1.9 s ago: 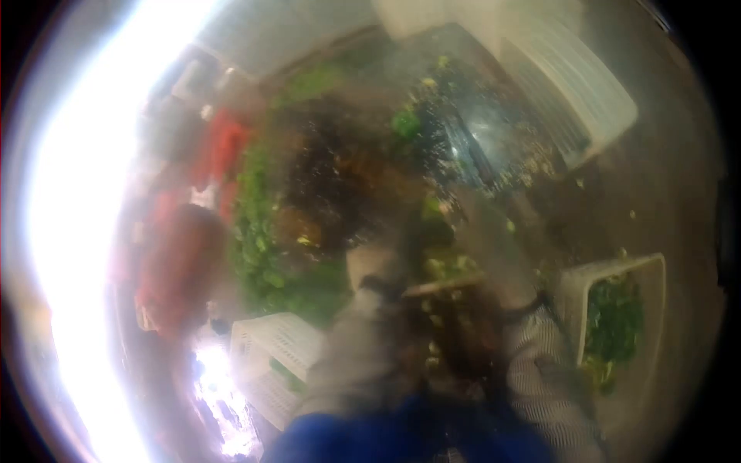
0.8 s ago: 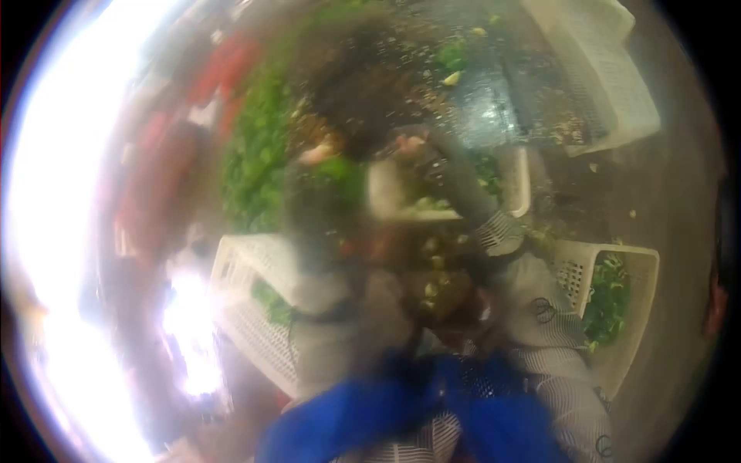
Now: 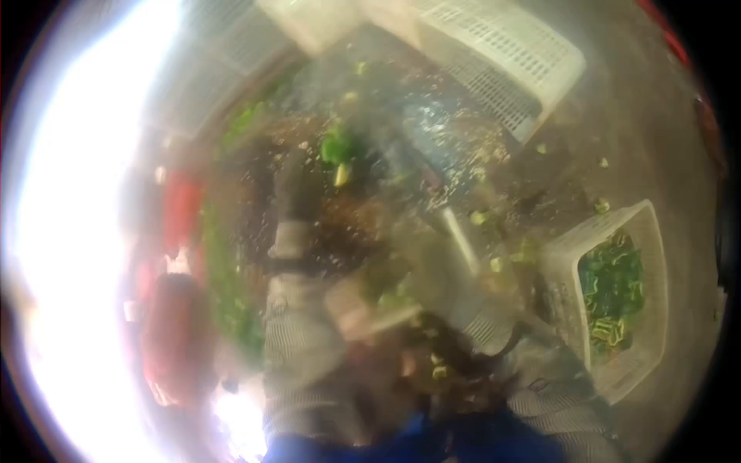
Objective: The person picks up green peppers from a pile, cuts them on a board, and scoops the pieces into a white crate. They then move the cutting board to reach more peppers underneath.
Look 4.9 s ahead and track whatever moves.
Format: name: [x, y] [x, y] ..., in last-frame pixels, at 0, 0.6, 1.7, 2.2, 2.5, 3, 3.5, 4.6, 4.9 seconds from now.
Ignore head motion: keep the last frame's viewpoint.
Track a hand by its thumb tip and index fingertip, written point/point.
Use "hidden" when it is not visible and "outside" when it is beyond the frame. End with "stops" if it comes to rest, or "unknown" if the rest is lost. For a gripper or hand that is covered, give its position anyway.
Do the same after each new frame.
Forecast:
green pepper piece: [338, 146] [382, 230] [349, 304] [345, 281] [340, 291] [306, 301] [357, 301] [235, 357] hidden
left hand: [312, 165]/[305, 148] [377, 230]/[368, 208] [310, 342]/[303, 319] [311, 319]/[300, 306] [296, 317]/[293, 292] [268, 316]/[276, 285] [323, 306]/[327, 287] [221, 413]/[213, 397] [246, 447]/[232, 443]
right hand: [416, 263]/[402, 245] [416, 235]/[411, 224] [315, 363]/[305, 331] [321, 344]/[319, 322] [315, 348]/[305, 309] [363, 293]/[352, 263] [346, 305]/[340, 301] [317, 311]/[320, 306] [367, 295]/[357, 286]

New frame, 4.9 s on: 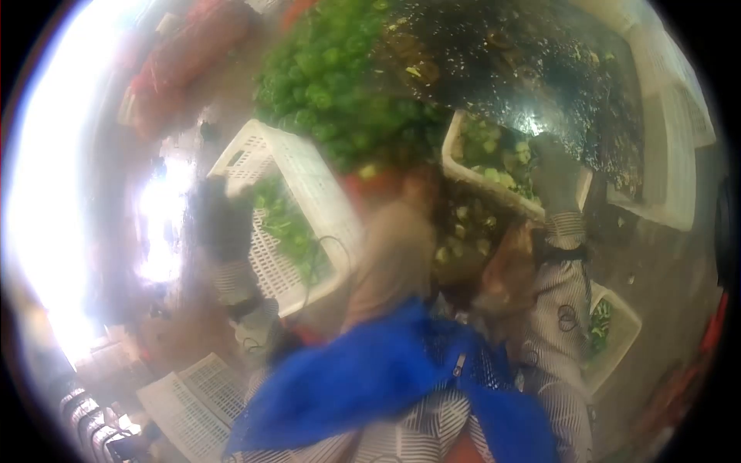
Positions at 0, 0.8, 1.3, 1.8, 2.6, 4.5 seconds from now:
green bell pepper: hidden hidden hidden [321, 88] [504, 49] [531, 55]
left hand: [239, 180]/[222, 163] [345, 125]/[335, 112] [339, 134]/[333, 120] [331, 90]/[317, 90] [324, 69]/[318, 55] [498, 99]/[487, 84]
right hand: [537, 155]/[535, 142] [465, 168]/[470, 161] [466, 169]/[474, 162] [470, 153]/[474, 138] [487, 61]/[481, 51] [598, 123]/[594, 123]

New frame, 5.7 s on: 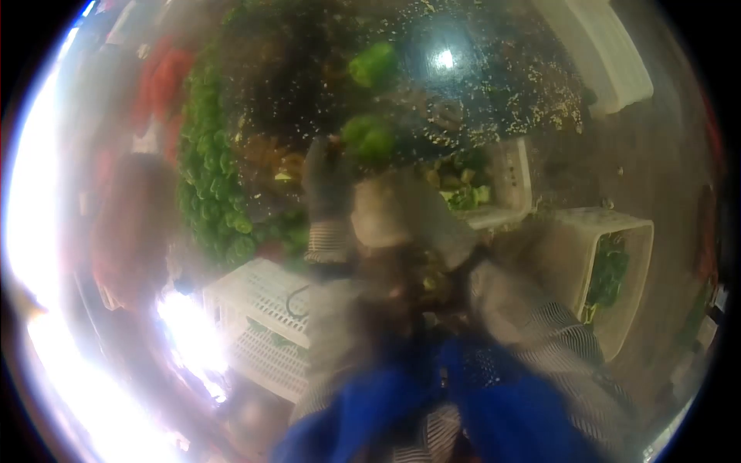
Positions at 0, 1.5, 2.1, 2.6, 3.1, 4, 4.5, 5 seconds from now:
green bell pepper: [367, 139] [393, 124] [462, 167] [438, 186] [429, 188] [462, 190] [448, 199] [424, 173]
left hand: [346, 150]/[340, 142] [388, 182]/[382, 159] [435, 191]/[438, 130] [448, 188]/[410, 130] [415, 190]/[411, 151] [474, 213]/[442, 151] [428, 188]/[404, 161] [425, 210]/[383, 137]
right hand: [388, 194]/[399, 179] [408, 125]/[402, 91] [490, 178]/[492, 118] [471, 198]/[467, 146] [464, 186]/[464, 179] [481, 196]/[467, 140] [465, 228]/[483, 161] [474, 190]/[471, 134]

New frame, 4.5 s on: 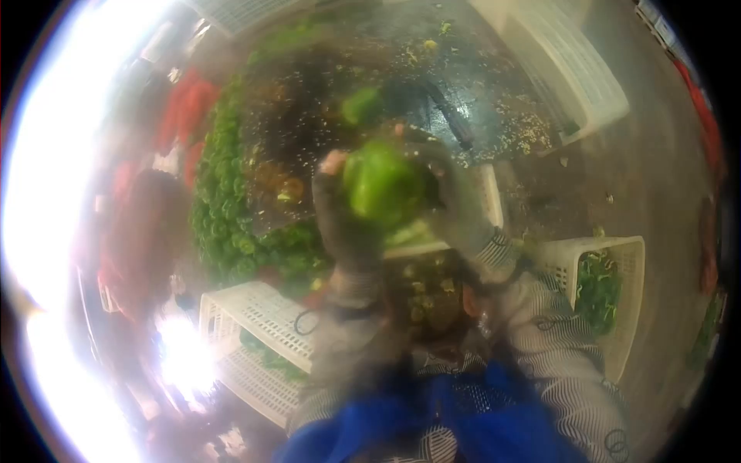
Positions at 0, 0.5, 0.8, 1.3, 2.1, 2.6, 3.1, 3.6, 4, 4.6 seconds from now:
green bell pepper: [384, 183] [368, 166] [375, 174] [386, 182] [350, 174] [381, 191] [386, 187] [393, 173] [404, 178] [390, 179]
left hand: [373, 178]/[351, 154] [363, 187]/[343, 144] [388, 197]/[350, 144] [380, 192]/[360, 164] [337, 200]/[343, 157] [362, 182]/[358, 156] [340, 185]/[357, 169] [379, 186]/[356, 153] [347, 187]/[333, 163] [209, 325]/[194, 322]
right hand: [402, 209]/[405, 149] [408, 180]/[405, 139] [406, 201]/[401, 136] [388, 220]/[391, 153] [378, 216]/[364, 206] [405, 197]/[399, 162] [419, 188]/[408, 165] [427, 170]/[418, 140] [429, 176]/[415, 154] [414, 173]/[407, 151]

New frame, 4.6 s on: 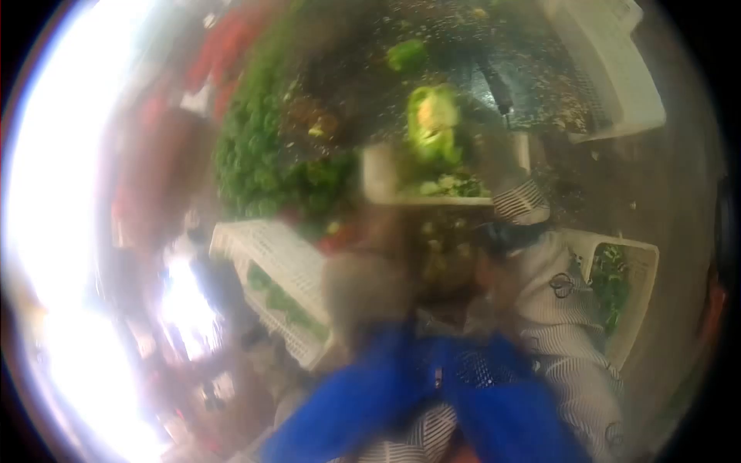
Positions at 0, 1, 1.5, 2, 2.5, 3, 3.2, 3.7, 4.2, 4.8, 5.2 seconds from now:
dark-handled knife: [496, 86] [496, 86] [496, 86] [496, 86] [496, 86] [496, 86] [496, 86] [496, 86] [499, 100] [445, 82] hidden
green bell pepper: [406, 56] [406, 56] [406, 56] [406, 56] [406, 56] [406, 56] [406, 56] [406, 56] [406, 56] [380, 91] [369, 104]
green bell pepper: [433, 119] [440, 117] [429, 121] [422, 121] [400, 120] [364, 114] [405, 122] [222, 233] hidden hidden hidden
left hand: [220, 253]/[206, 249] [432, 125]/[422, 99] [426, 130]/[406, 107] [422, 129]/[411, 106] [397, 142]/[397, 128] [346, 109]/[375, 88] [417, 124]/[398, 95] [219, 235]/[202, 214] [357, 77]/[351, 55] [388, 98]/[394, 73] [372, 108]/[360, 99]
right hand: [457, 117]/[452, 98] [478, 121]/[467, 90] [448, 126]/[442, 97] [428, 137]/[441, 115] [432, 125]/[441, 100] [453, 131]/[456, 94] [412, 133]/[410, 82] [402, 155]/[378, 105] [520, 112]/[518, 86] [463, 99]/[472, 78] [384, 139]/[397, 104]

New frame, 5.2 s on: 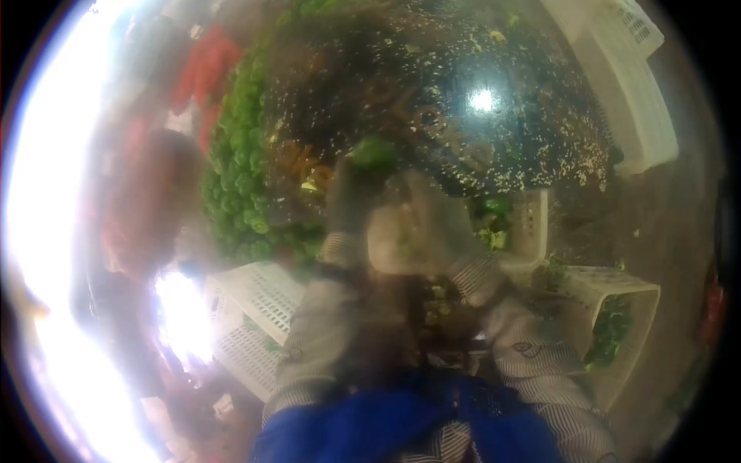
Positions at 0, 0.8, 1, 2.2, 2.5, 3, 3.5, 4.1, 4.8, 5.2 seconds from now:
green bell pepper: [372, 157] [377, 159] [380, 155] [399, 184] [403, 184] [405, 184] [393, 180] [387, 201] outside outside
left hand: [376, 167]/[360, 149] [365, 177]/[354, 165] [383, 151]/[363, 117] [409, 192]/[384, 147] [410, 190]/[388, 145] [417, 195]/[395, 151] [392, 188]/[377, 159] [372, 209]/[360, 166] outside outside
right hand: [395, 219]/[409, 170] [399, 226]/[419, 201] [405, 223]/[413, 210] [445, 247]/[457, 234] [445, 233]/[454, 217] [466, 215]/[469, 196] [489, 155]/[492, 132] [439, 150]/[435, 140] outside outside

